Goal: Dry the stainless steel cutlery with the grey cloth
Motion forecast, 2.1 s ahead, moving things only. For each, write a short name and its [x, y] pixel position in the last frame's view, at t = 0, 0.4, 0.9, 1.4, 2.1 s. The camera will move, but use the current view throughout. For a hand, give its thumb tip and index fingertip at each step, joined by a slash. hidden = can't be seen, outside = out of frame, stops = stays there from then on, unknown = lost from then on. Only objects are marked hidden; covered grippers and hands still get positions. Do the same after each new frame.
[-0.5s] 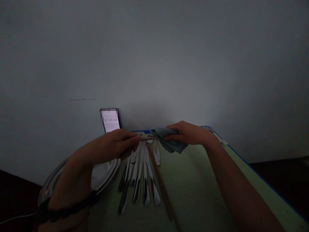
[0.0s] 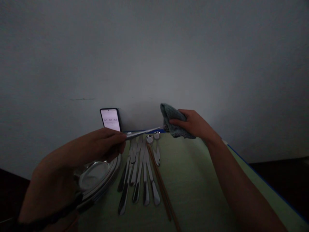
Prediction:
stainless steel spoon: [155, 132] [161, 128] [158, 125] [168, 120] [182, 112]
grey cloth: [174, 120] [173, 113] [172, 114] [173, 121] [174, 151]
right hand: [170, 121]/[173, 122] [172, 108]/[171, 113] [173, 106]/[170, 109] [174, 109]/[168, 117] [181, 114]/[175, 120]

